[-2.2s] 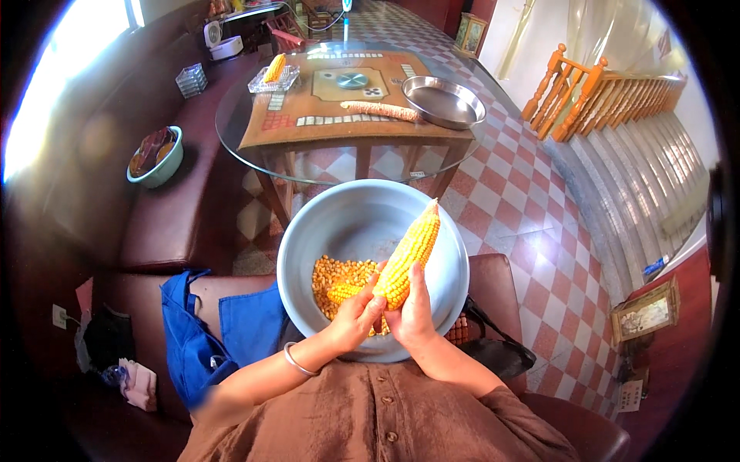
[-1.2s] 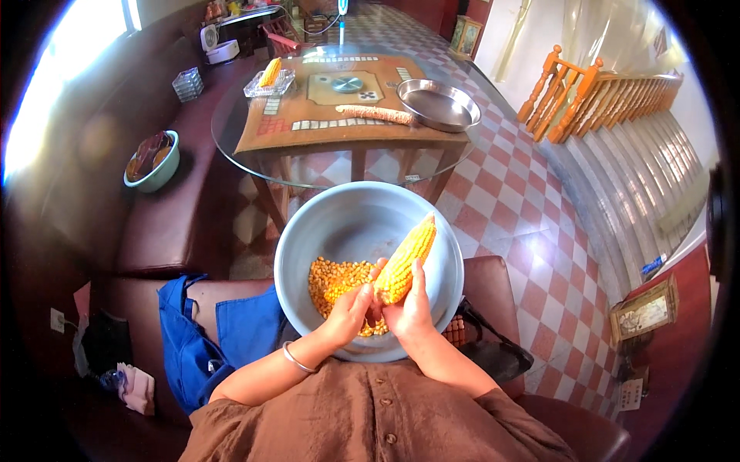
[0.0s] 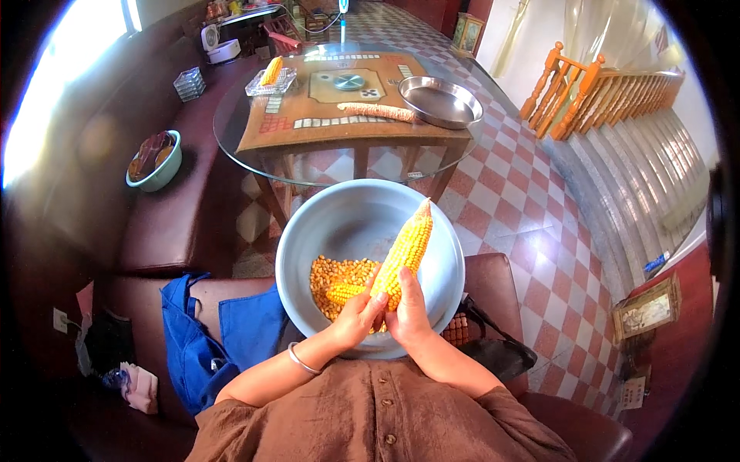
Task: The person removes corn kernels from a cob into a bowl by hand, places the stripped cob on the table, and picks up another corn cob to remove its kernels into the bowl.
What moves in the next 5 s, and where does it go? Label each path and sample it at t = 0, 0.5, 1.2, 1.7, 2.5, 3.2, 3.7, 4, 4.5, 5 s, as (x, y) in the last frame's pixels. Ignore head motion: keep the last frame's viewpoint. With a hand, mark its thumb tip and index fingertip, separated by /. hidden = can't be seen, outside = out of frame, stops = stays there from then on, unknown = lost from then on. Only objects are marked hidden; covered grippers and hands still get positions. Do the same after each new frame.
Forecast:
left hand: (383, 293)/(384, 317) (384, 301)/(388, 308) (368, 282)/(384, 311) (382, 290)/(392, 316) (388, 289)/(396, 309) (395, 296)/(390, 277) (385, 296)/(391, 296) (386, 295)/(382, 267) (384, 302)/(387, 306) (385, 294)/(382, 267)
right hand: (409, 269)/(387, 265) (414, 267)/(395, 260) (415, 271)/(398, 252) (410, 277)/(393, 258) (409, 275)/(391, 263) (405, 272)/(396, 260) (404, 277)/(395, 260) (405, 277)/(395, 256) (388, 282)/(394, 263) (401, 271)/(396, 261)

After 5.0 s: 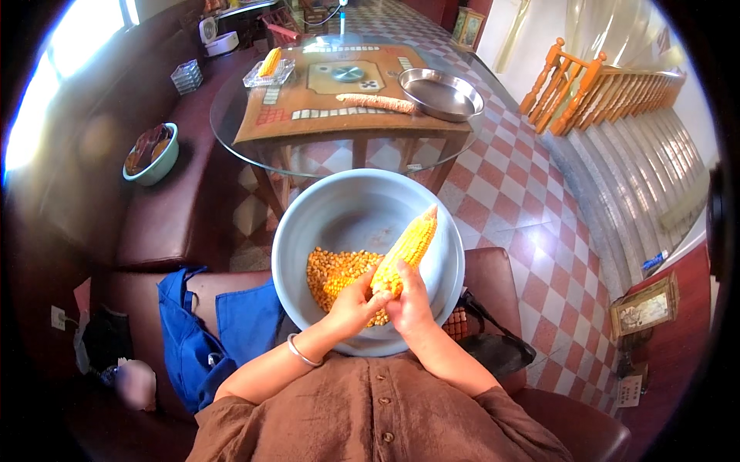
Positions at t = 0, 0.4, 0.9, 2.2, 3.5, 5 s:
left hand: (385, 287)/(381, 260) (378, 286)/(376, 264) (369, 279)/(376, 284) (387, 291)/(390, 280) (378, 303)/(388, 297) (384, 288)/(387, 292)
right hand: (400, 264)/(396, 254) (400, 267)/(392, 255) (416, 261)/(398, 252) (408, 264)/(393, 251) (389, 267)/(389, 251) (401, 266)/(393, 253)

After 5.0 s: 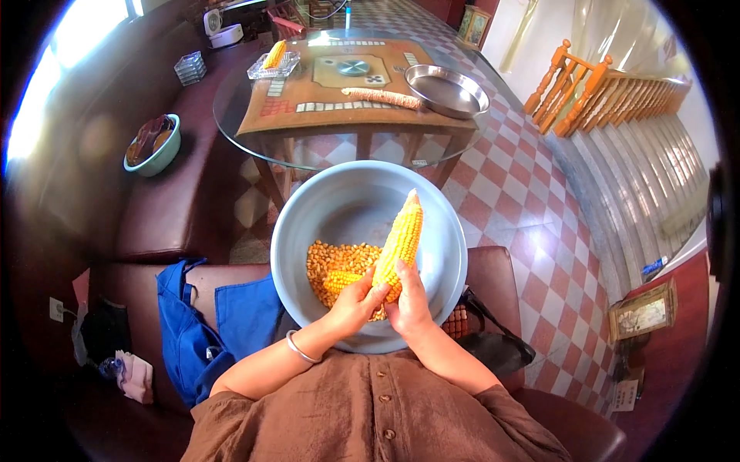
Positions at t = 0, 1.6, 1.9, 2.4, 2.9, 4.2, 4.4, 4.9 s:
left hand: (385, 284)/(388, 289) (374, 273)/(381, 287) (375, 280)/(383, 296) (381, 281)/(383, 304) (384, 280)/(397, 312) (388, 291)/(390, 308) (391, 289)/(389, 303) (385, 289)/(393, 303)
right hand: (403, 262)/(394, 248) (418, 257)/(393, 242) (415, 258)/(386, 244) (420, 255)/(391, 245) (424, 260)/(394, 247) stops

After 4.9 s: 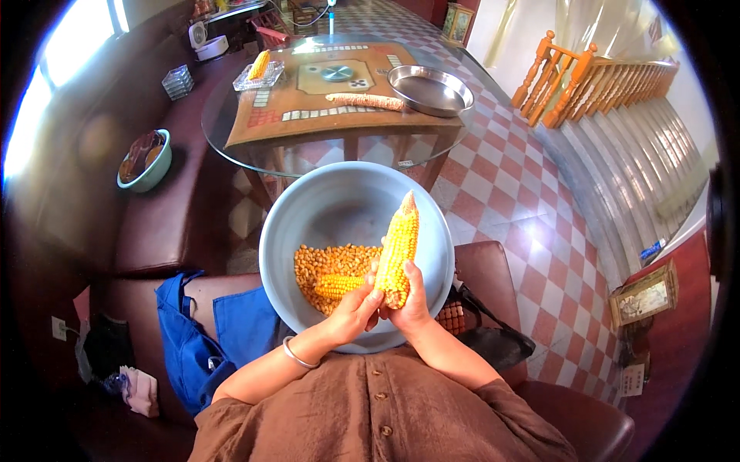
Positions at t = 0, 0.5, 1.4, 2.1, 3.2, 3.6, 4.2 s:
left hand: (379, 290)/(387, 303) (376, 283)/(392, 305) (380, 285)/(389, 304) (376, 289)/(383, 311) (382, 286)/(388, 295) (364, 277)/(377, 284) (379, 293)/(387, 302)
right hand: (411, 261)/(382, 257) (414, 264)/(389, 258) (398, 263)/(394, 248) (400, 257)/(389, 250) (407, 255)/(389, 250) (419, 254)/(396, 248) (411, 258)/(390, 253)

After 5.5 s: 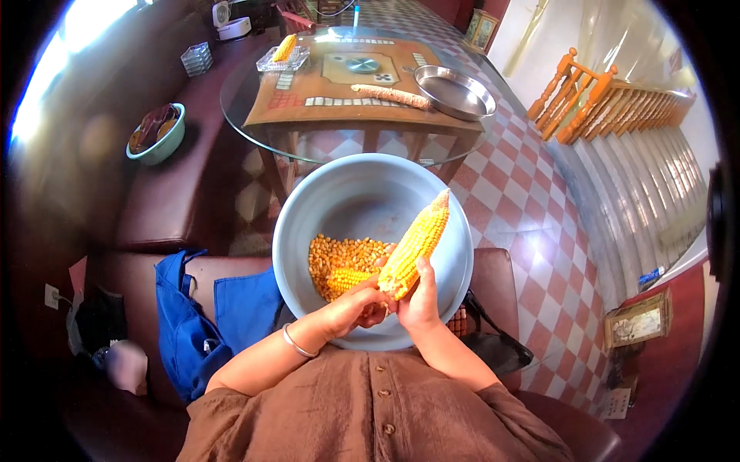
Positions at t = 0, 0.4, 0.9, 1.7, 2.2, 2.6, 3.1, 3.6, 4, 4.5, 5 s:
yellow corn cob: (415, 244) (410, 247) (406, 244) (395, 246) (409, 246) (412, 243) (394, 246) (406, 248) (413, 249) (406, 272) (411, 266)
left hand: (385, 296)/(392, 309) (389, 273)/(397, 283) (384, 286)/(396, 284) (393, 292)/(395, 302) (390, 278)/(396, 285) (396, 294)/(392, 282) (393, 297)/(394, 306) (393, 288)/(400, 296) (379, 268)/(396, 290) (351, 179)/(367, 182) (395, 187)/(399, 188)
right hand: (423, 260)/(399, 249) (410, 266)/(400, 246) (407, 266)/(398, 247) (392, 269)/(390, 250) (417, 256)/(398, 244) (413, 260)/(406, 242) (394, 266)/(391, 247) (419, 255)/(393, 253) (423, 258)/(401, 251) (416, 273)/(397, 268) (420, 270)/(401, 264)

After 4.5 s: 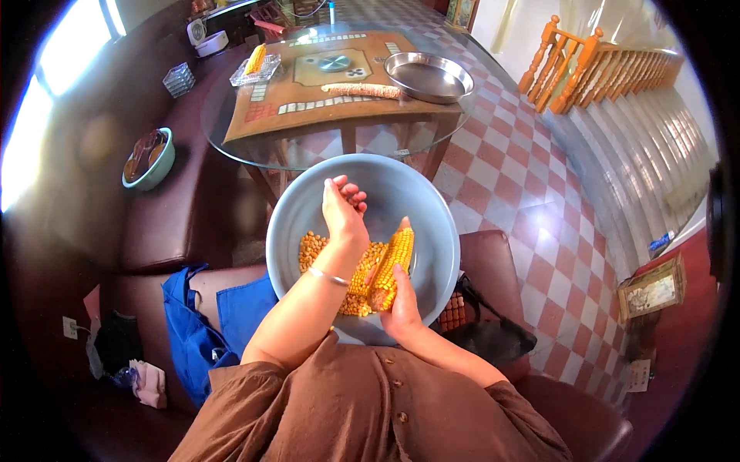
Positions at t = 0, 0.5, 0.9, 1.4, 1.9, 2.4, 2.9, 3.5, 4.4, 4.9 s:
yellow corn cob: (392, 266) (396, 260) (396, 224) (361, 229) (364, 229) (365, 230) (347, 225) (346, 222) (368, 218) (353, 220)
left hand: (326, 180)/(343, 181) (367, 184)/(371, 184) (359, 246)/(391, 265) (333, 237)/(370, 241) (336, 239)/(375, 244) (342, 240)/(378, 245) (330, 238)/(365, 238) (333, 241)/(366, 238) (373, 256)/(360, 231) (338, 241)/(358, 235)
right hand: (401, 266)/(383, 262) (404, 263)/(385, 258) (416, 233)/(387, 222) (365, 256)/(368, 225) (359, 268)/(364, 231) (364, 266)/(370, 228) (375, 261)/(381, 239) (370, 258)/(373, 255) (385, 259)/(387, 253) (387, 260)/(379, 260)

